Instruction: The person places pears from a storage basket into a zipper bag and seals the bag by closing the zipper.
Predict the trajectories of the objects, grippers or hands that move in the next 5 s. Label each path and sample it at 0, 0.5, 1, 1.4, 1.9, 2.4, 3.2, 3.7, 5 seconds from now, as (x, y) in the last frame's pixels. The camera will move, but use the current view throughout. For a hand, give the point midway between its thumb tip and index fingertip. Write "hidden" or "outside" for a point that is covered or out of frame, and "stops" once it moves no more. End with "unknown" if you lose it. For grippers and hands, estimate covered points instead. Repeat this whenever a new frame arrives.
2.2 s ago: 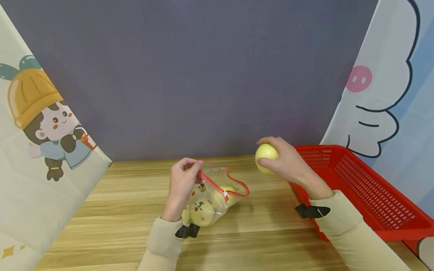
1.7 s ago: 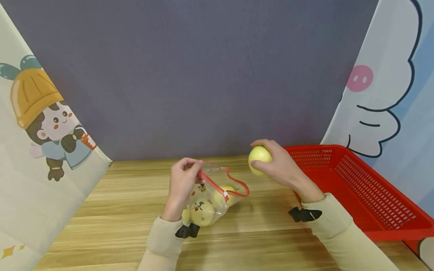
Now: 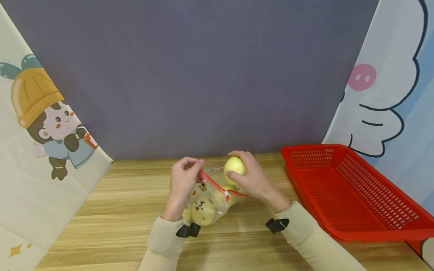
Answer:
yellow pear: (235, 170) (227, 172) (218, 178) (210, 200) (210, 200) (210, 200) (210, 200) (210, 209) (214, 197)
clear plastic bag with red zipper: (213, 196) (211, 196) (208, 196) (208, 194) (210, 194) (209, 193) (211, 193) (213, 192) (219, 178)
left hand: (204, 163) (205, 164) (204, 163) (201, 161) (203, 162) (202, 162) (204, 162) (204, 162) (206, 139)
right hand: (229, 164) (221, 167) (213, 171) (221, 171) (226, 171) (223, 175) (225, 173) (230, 166) (242, 146)

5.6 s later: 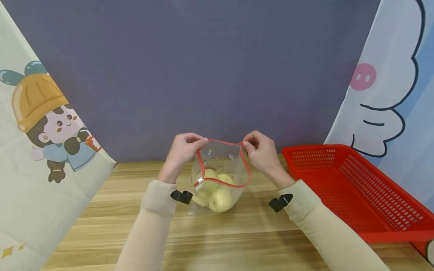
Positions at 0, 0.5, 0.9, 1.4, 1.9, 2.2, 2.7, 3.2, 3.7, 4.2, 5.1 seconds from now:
left hand: (208, 141) (201, 147) (201, 163) (207, 182) (196, 168) (193, 161) (189, 158) (189, 157) (188, 161) (191, 161) (195, 160)
right hand: (246, 143) (246, 142) (246, 142) (248, 142) (254, 140) (260, 139) (269, 141) (267, 141) (266, 141) (263, 140) (219, 140)

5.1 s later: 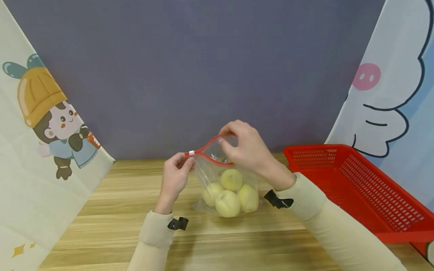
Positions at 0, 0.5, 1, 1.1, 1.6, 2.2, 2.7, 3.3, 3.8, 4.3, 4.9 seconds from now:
right hand: (221, 140) (196, 155) (194, 153) (195, 154) (196, 155) (196, 156) (198, 156) (203, 155) (206, 156) (210, 155) (212, 156)

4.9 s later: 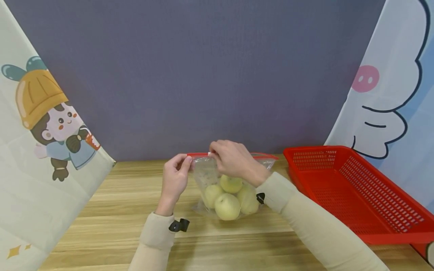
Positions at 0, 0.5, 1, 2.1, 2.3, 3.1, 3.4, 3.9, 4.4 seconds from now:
right hand: (211, 157) (216, 157) (218, 157) (227, 158) (229, 158) (237, 158) (240, 158) (243, 158) (246, 157)

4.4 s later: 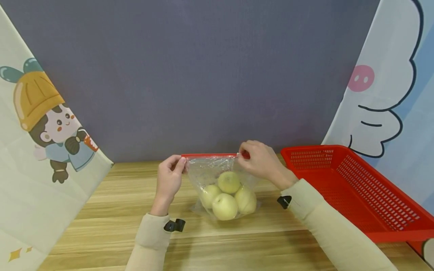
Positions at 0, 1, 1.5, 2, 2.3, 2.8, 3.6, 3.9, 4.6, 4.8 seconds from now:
right hand: (243, 158) (249, 157) (253, 156) (256, 156) (258, 156) (261, 155) (267, 154) (270, 154) (266, 154) (261, 157)

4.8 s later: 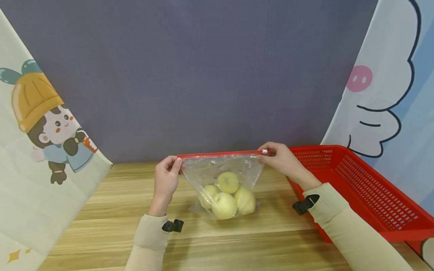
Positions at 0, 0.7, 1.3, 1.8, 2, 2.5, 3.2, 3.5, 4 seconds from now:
yellow pear: (224, 206) (224, 203) (227, 190) (229, 172) (228, 175) (225, 180) (227, 188) (226, 194) (221, 199)
clear plastic bag with red zipper: (224, 183) (223, 180) (226, 169) (229, 158) (228, 161) (226, 169) (226, 176) (227, 182) (229, 190)
left hand: (183, 161) (182, 158) (188, 146) (195, 136) (192, 143) (192, 158) (203, 184) (205, 198) (208, 215)
right hand: (259, 157) (257, 150) (258, 139) (260, 130) (259, 137) (258, 152) (259, 180) (262, 194) (265, 216)

